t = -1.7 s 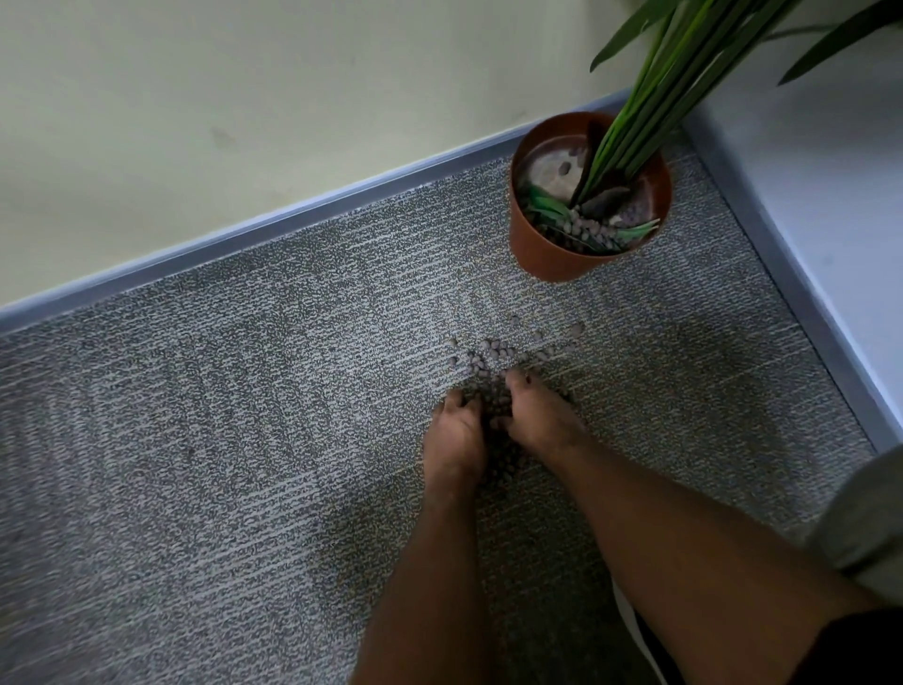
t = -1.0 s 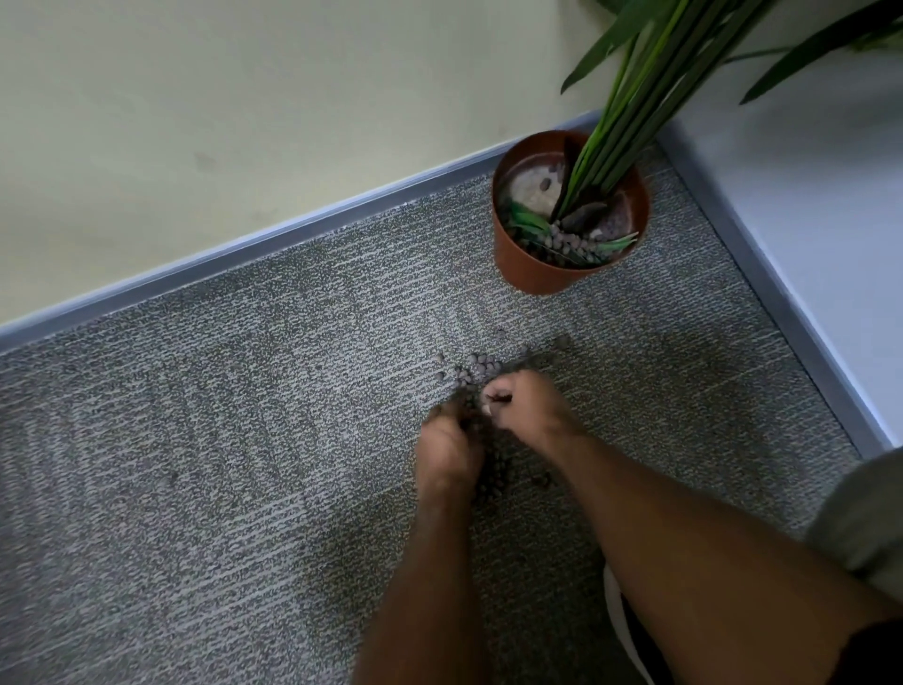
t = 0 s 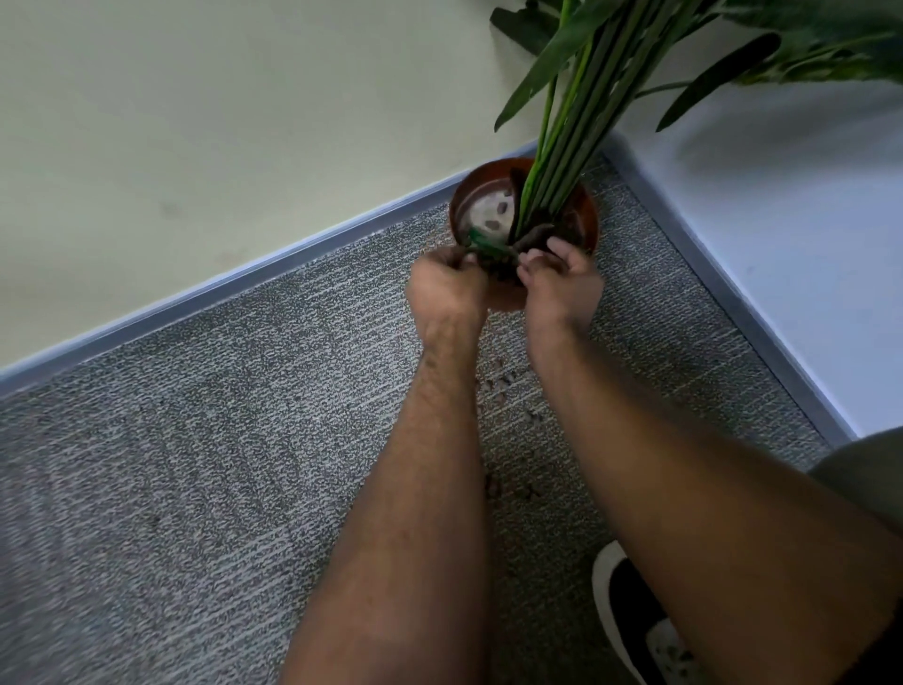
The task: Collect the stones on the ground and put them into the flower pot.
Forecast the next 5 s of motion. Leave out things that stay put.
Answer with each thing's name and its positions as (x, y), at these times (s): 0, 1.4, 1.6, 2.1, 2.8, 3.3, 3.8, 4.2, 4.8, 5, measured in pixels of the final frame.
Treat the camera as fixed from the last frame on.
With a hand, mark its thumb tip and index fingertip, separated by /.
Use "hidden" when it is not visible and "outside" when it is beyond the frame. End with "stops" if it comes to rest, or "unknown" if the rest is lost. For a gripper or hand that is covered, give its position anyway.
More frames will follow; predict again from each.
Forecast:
small brown stones: (515, 260) (477, 472) (466, 458) (503, 259) (452, 423) (457, 428) (459, 447) (473, 405) (481, 479) (451, 432)
left hand: (465, 265)/(466, 261) (467, 488)/(458, 479) (458, 466)/(453, 458) (486, 255)/(487, 249) (474, 444)/(430, 438) (486, 491)/(452, 434) (489, 497)/(462, 453) (484, 509)/(479, 484) (479, 494)/(486, 492) (475, 435)/(478, 425)
right hand: (530, 261)/(543, 247) (477, 483)/(479, 484) (476, 469)/(475, 467) (512, 267)/(517, 261) (447, 381)/(449, 343) (475, 435)/(453, 404) (457, 448)/(453, 440) (461, 409)/(457, 398) (503, 270)/(518, 259) (510, 270)/(521, 262)

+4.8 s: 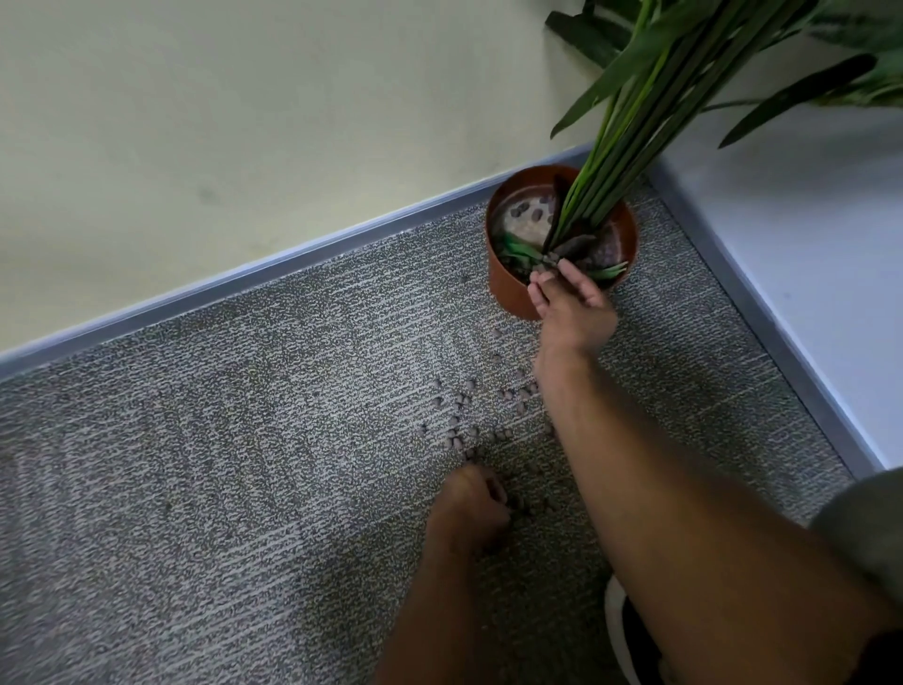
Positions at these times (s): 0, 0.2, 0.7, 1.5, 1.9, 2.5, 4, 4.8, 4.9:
small brown stones: (497, 489) (471, 440) (551, 237) (485, 458) stops
left hand: (495, 505)/(503, 503) (495, 445)/(501, 435) (548, 237)/(556, 233) (455, 465)/(421, 395) (444, 464)/(425, 398) stops
right hand: (538, 279)/(553, 269) (545, 280)/(555, 272) (556, 290)/(566, 278) (505, 351)/(513, 325) (489, 350)/(489, 339) (453, 310)/(444, 305) (463, 349)/(455, 302) (462, 371)/(456, 340) (459, 389)/(451, 363)

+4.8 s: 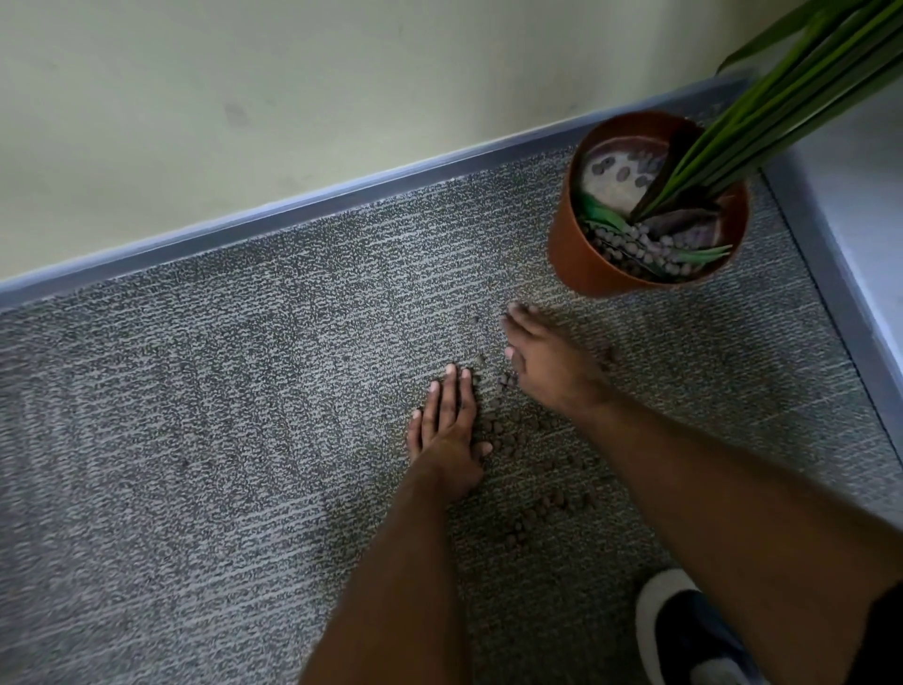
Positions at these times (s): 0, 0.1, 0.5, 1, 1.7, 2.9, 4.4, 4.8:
small brown stones: (526, 452) (526, 452) (526, 452) (526, 452) (526, 452) (532, 464) (541, 516) (655, 634)
left hand: (483, 447)/(468, 373) (482, 447)/(467, 373) (482, 443)/(468, 375) (453, 390)/(458, 352) (614, 230)/(604, 208) (510, 447)/(495, 395) (501, 469)/(504, 438) (619, 292)/(623, 278)
right hand: (511, 349)/(506, 312) (506, 369)/(498, 338) (544, 396)/(523, 386) (549, 314)/(550, 311) (693, 267)/(704, 249) (545, 450)/(546, 423) (644, 237)/(658, 225) (639, 295)/(646, 253)

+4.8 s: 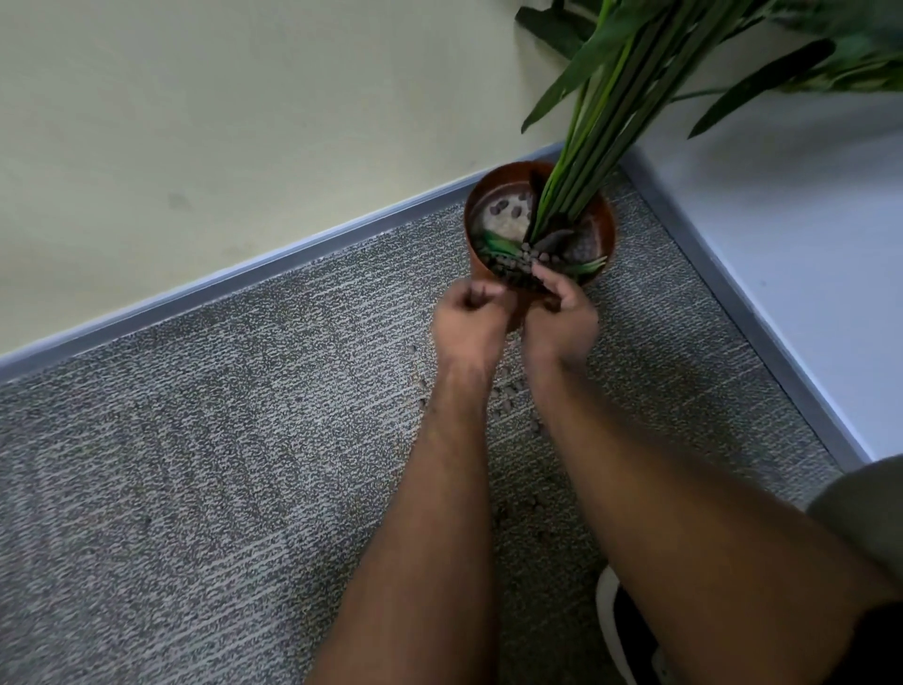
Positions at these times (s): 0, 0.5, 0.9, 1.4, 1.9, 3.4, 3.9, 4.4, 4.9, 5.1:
small brown stones: (511, 516) (511, 516) (511, 516) (449, 521) (495, 437) (469, 478) (464, 458) (462, 473) (473, 354) (513, 282)
left hand: (510, 304)/(508, 291) (449, 387)/(433, 374) (457, 463)/(428, 428) (444, 471)/(441, 426) (447, 436)/(435, 411) (453, 455)/(452, 450) (456, 476)/(440, 453) (464, 481)/(454, 468) (465, 365)/(462, 357) (505, 299)/(498, 292)
right hand: (534, 305)/(533, 270) (540, 377)/(545, 392) (489, 515)/(558, 497) (468, 535)/(469, 515) (479, 429)/(484, 422) (537, 291)/(546, 263) (475, 480)/(464, 436) (471, 481)/(465, 471) (480, 348)/(485, 333) (524, 275)/(536, 266)

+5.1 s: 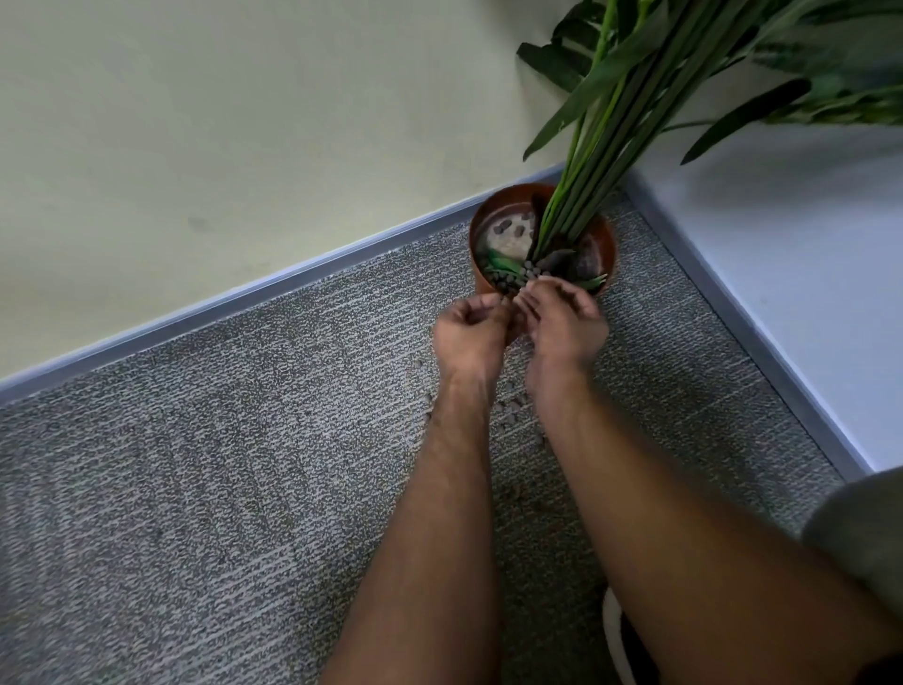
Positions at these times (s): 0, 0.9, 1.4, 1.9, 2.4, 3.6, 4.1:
small brown stones: (516, 299) (482, 517) stops
left hand: (509, 316)/(503, 309) (487, 468)/(464, 408) (457, 465)/(462, 431) (477, 495)/(469, 441) (470, 504)/(470, 485) (460, 330)/(464, 325) (466, 447)/(468, 417)
right hand: (528, 293)/(539, 284) (523, 361)/(539, 328) (505, 437)/(508, 410) (529, 434)/(534, 424) (547, 435)/(544, 429) (535, 296)/(540, 290) (515, 424)/(530, 375)

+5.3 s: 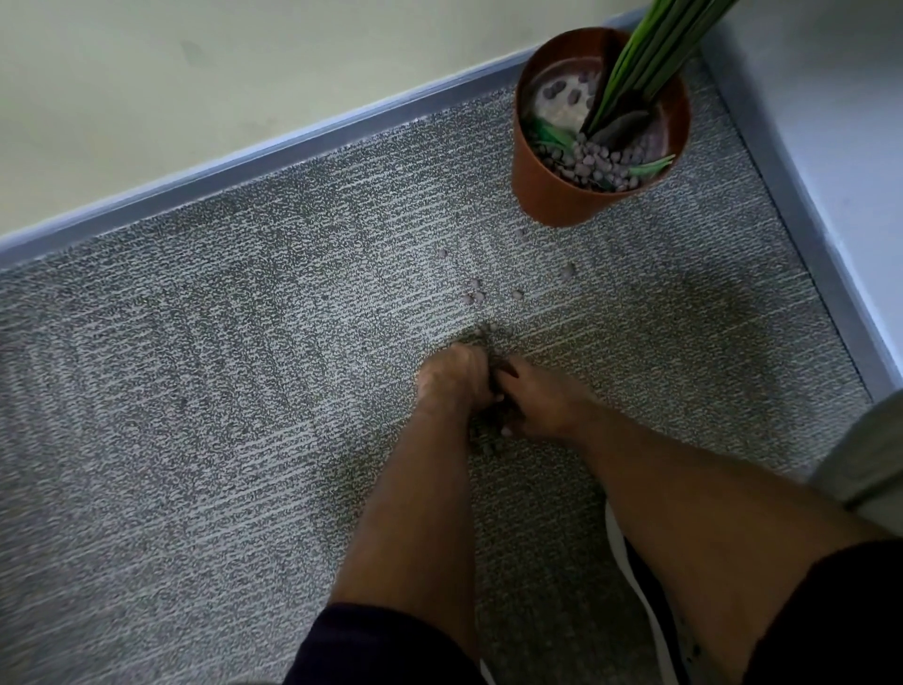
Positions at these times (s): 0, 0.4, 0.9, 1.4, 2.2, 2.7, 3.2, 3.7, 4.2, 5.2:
small brown stones: (492, 405) (492, 398) (536, 324) (581, 180) (518, 359) (488, 445) stops
left hand: (486, 381)/(468, 361) (479, 380)/(470, 363) (489, 349)/(494, 308) (483, 351)/(486, 347) (564, 154)/(569, 125) (498, 411)/(448, 380) (492, 418)/(447, 375) (488, 415)/(446, 383) (463, 402)/(419, 385) (450, 441)/(407, 443)
right hand: (506, 430)/(496, 382) (501, 414)/(491, 400) (518, 329)/(516, 323) (558, 164)/(568, 152) (613, 210)/(612, 205) (532, 478)/(533, 478) (567, 506)/(558, 493) (573, 497)/(566, 490) (529, 425)/(522, 420) (515, 398)/(513, 395)

